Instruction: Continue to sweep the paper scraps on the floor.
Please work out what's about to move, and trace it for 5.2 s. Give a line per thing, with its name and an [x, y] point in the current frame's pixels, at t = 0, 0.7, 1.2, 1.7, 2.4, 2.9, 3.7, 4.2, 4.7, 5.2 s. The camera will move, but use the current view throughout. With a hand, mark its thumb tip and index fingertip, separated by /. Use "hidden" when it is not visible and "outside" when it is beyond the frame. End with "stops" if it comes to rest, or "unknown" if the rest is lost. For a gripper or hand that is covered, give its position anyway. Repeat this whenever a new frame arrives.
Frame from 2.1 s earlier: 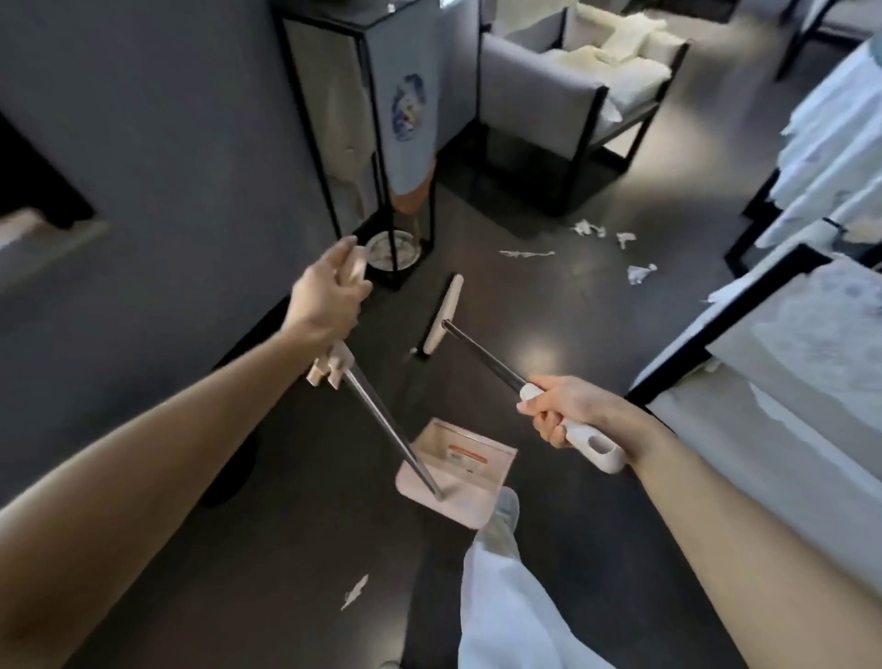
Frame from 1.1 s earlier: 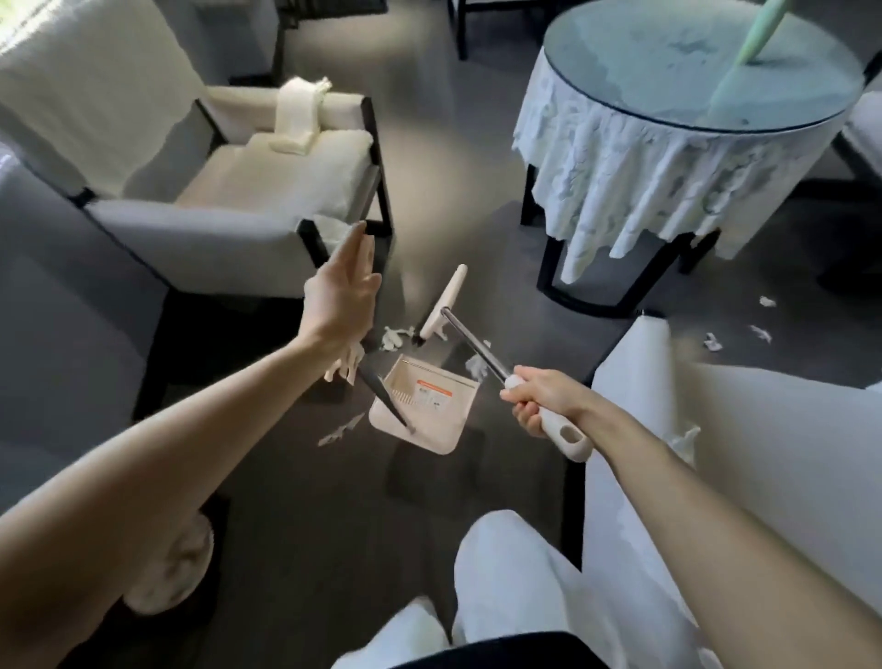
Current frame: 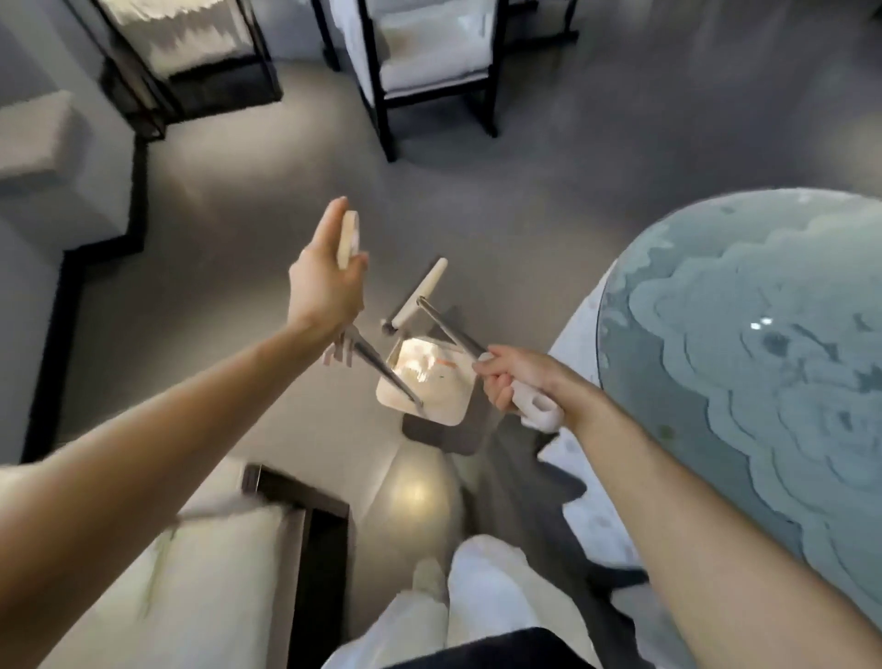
pink long-handled dustpan: [426, 381] [497, 95] [577, 31] outside outside outside outside outside outside outside
broom with metal shaft: [455, 334] [530, 74] [605, 24] outside outside outside outside outside outside outside
left hand: [355, 243]/[337, 186] [478, 14]/outside outside outside outside outside outside outside outside outside
right hand: [474, 366]/[471, 350] [531, 85]/[534, 90] [605, 34]/[602, 38] outside outside outside outside outside outside outside

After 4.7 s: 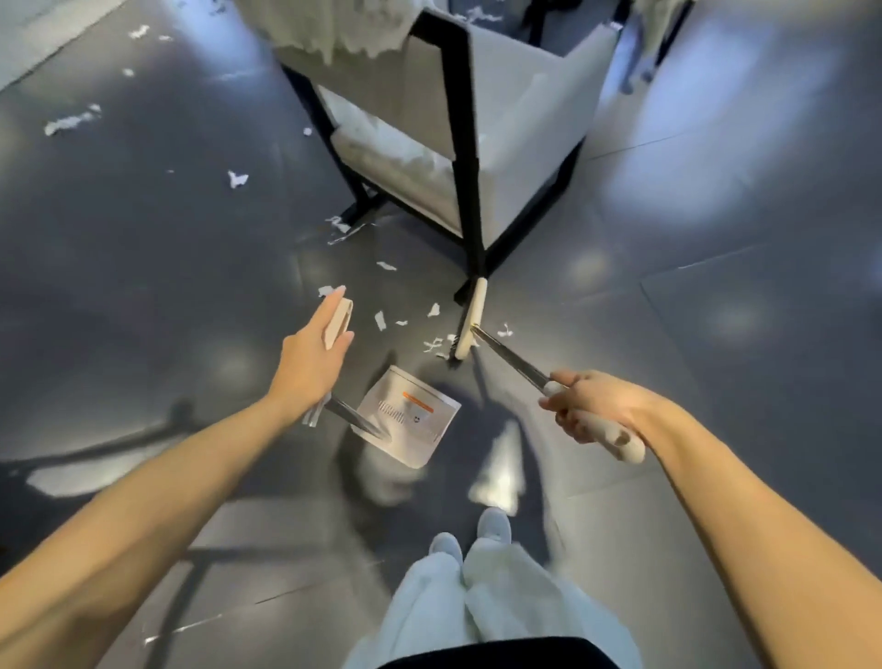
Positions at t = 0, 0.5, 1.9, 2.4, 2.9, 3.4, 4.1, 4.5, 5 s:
pink long-handled dustpan: [405, 415] [393, 388] [233, 314] [274, 303] [266, 307] [244, 297] [209, 290] [188, 246] [186, 225]
broom with metal shaft: [513, 359] [526, 357] [356, 291] [367, 331] [367, 296] [329, 309] [285, 312] [297, 230] [290, 220]
left hand: [348, 332]/[345, 286] [341, 296]/[347, 253] [211, 262]/[214, 222] [264, 236]/[261, 202] [227, 248]/[219, 213] [213, 236]/[205, 202] [199, 225]/[194, 192] [154, 198]/[150, 165] [145, 175]/[141, 147]
right hand: [543, 405]/[543, 397] [519, 399]/[525, 388] [358, 345]/[367, 341] [384, 387]/[402, 360] [378, 341]/[392, 316] [360, 361]/[366, 330] [305, 364]/[317, 335] [306, 273]/[311, 268] [305, 252]/[315, 260]

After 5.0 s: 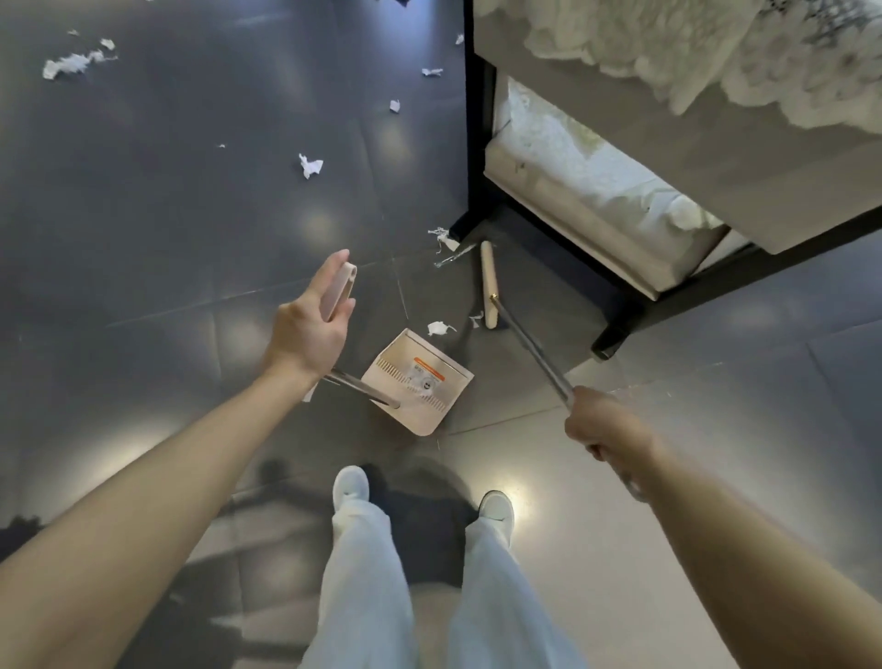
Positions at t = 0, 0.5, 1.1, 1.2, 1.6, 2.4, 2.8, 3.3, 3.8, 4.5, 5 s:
pink long-handled dustpan: [415, 382] [311, 352] [310, 251] [319, 235] [324, 218] [153, 123] [86, 56] [114, 7] outside outside outside
broom with metal shaft: [533, 349] [423, 350] [437, 227] [419, 233] [405, 215] [236, 107] [194, 5] [184, 34] outside outside outside
ragged white paper scrap: [444, 239] [444, 239] [390, 187] hidden hidden hidden hidden hidden hidden hidden hidden
left hand: [348, 299]/[341, 251] [294, 269]/[296, 219] [273, 161]/[265, 111] [277, 141]/[269, 92] [275, 124]/[265, 75] [120, 47]/[110, 2] outside outside outside outside outside
right hand: [583, 418]/[581, 418] [493, 445]/[479, 410] [465, 274]/[473, 277] [450, 278]/[455, 277] [464, 276]/[460, 246] [259, 147]/[280, 140] [215, 49]/[232, 47] [212, 54]/[226, 56] outside outside outside

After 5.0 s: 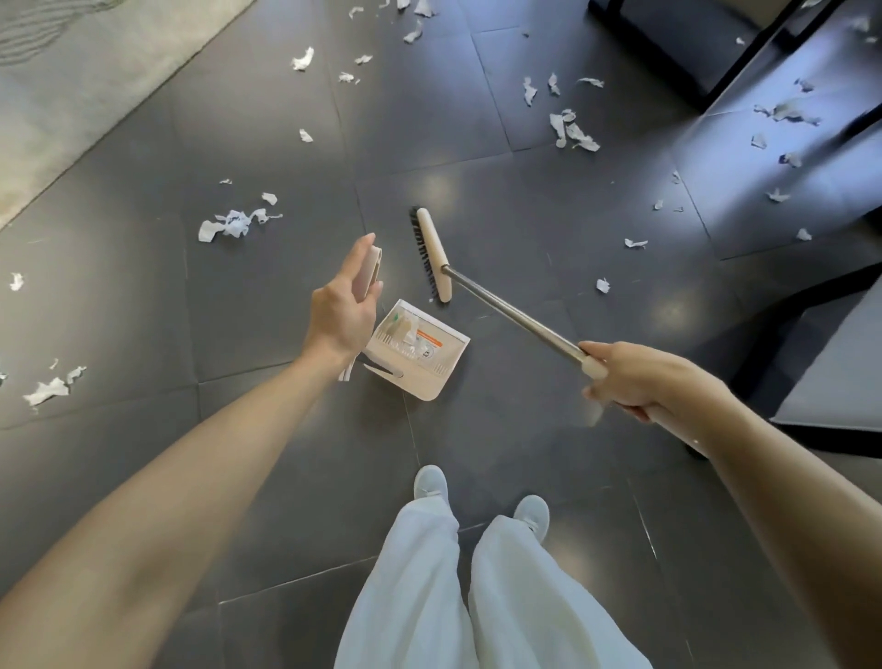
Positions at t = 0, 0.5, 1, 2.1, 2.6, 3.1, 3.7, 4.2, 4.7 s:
pink long-handled dustpan: [415, 350] [562, 299] [704, 242] [785, 108] [799, 114] [767, 174] [757, 118] [799, 35] [800, 2]
broom with metal shaft: [521, 316] [698, 285] [756, 273] [821, 154] [865, 165] [819, 224] [836, 154] outside [842, 49]
left hand: [375, 284]/[366, 235] [546, 223]/[553, 171] [722, 153]/[736, 111] [791, 39]/outside [793, 46]/[819, 6] [754, 102]/[778, 64] [740, 55]/[764, 15] outside outside
right hand: [588, 387]/[576, 357] [749, 367]/[743, 342] [797, 333]/[787, 316] [864, 201]/[841, 192] outside [865, 283]/[841, 268] outside/[870, 185] outside outside/[867, 73]

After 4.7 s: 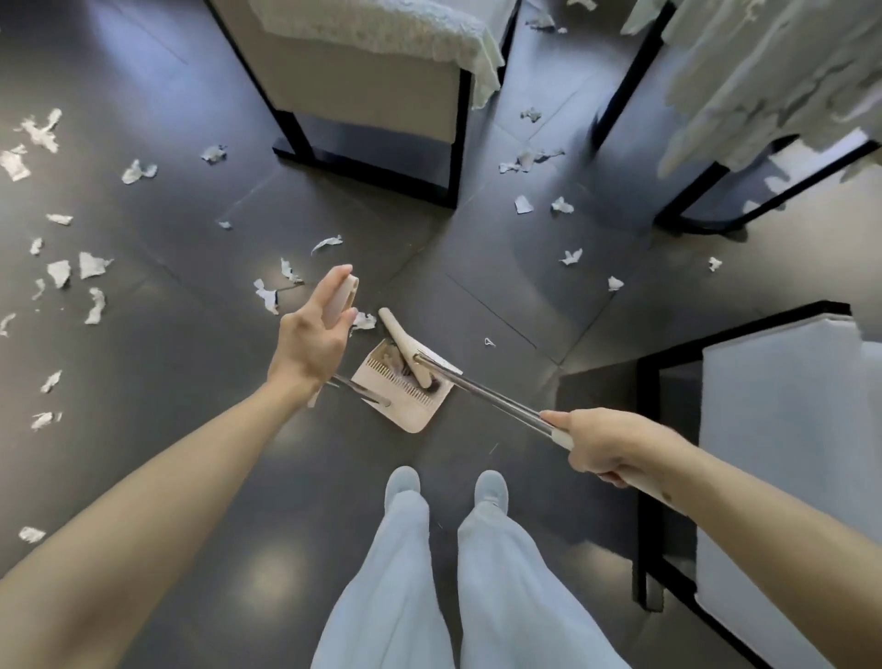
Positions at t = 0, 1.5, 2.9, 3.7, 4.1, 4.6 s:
pink long-handled dustpan: [404, 383] [564, 258] [770, 101] [822, 95] [782, 92] [707, 72]
broom with metal shaft: [493, 397] [700, 281] [842, 190] [848, 176] [816, 156] [805, 90]
left hand: [352, 308]/[348, 263] [547, 182]/[573, 139] [794, 38]/[829, 12] [832, 27]/[861, 5] [809, 30]/[841, 4] [702, 12]/outside
right hand: [594, 452]/[539, 405] [734, 370]/[721, 332] [852, 242]/[848, 232] [846, 212]/[843, 212] [831, 188]/[823, 191] [836, 123]/[829, 116]

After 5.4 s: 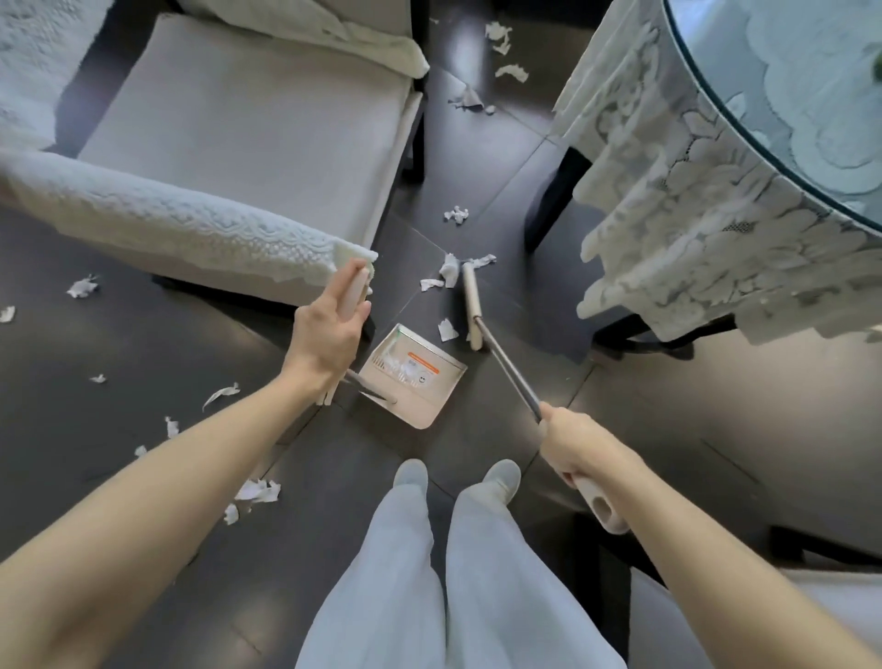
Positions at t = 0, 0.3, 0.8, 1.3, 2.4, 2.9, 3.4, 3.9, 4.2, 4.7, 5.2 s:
pink long-handled dustpan: [411, 375] [405, 366] [441, 305] [490, 222] outside outside outside outside outside outside outside
broom with metal shaft: [511, 371] [498, 385] [551, 232] [544, 180] outside outside outside outside outside outside outside
small crinkled paper scrap: [455, 214] [455, 214] [455, 214] [491, 162] hidden hidden hidden hidden hidden hidden hidden
folded white paper scrap: [467, 99] [467, 99] [467, 99] [467, 99] [467, 99] [467, 99] [467, 99] [467, 99] [467, 99] [467, 99] outside
left hand: [366, 301]/[366, 259] [380, 283]/[385, 244] [396, 238]/[397, 200] [423, 172]/[414, 136] outside outside outside outside outside outside outside
right hand: [563, 450]/[544, 413] [575, 458]/[540, 403] [599, 291]/[584, 271] [620, 200]/[583, 185] outside outside outside outside outside outside outside

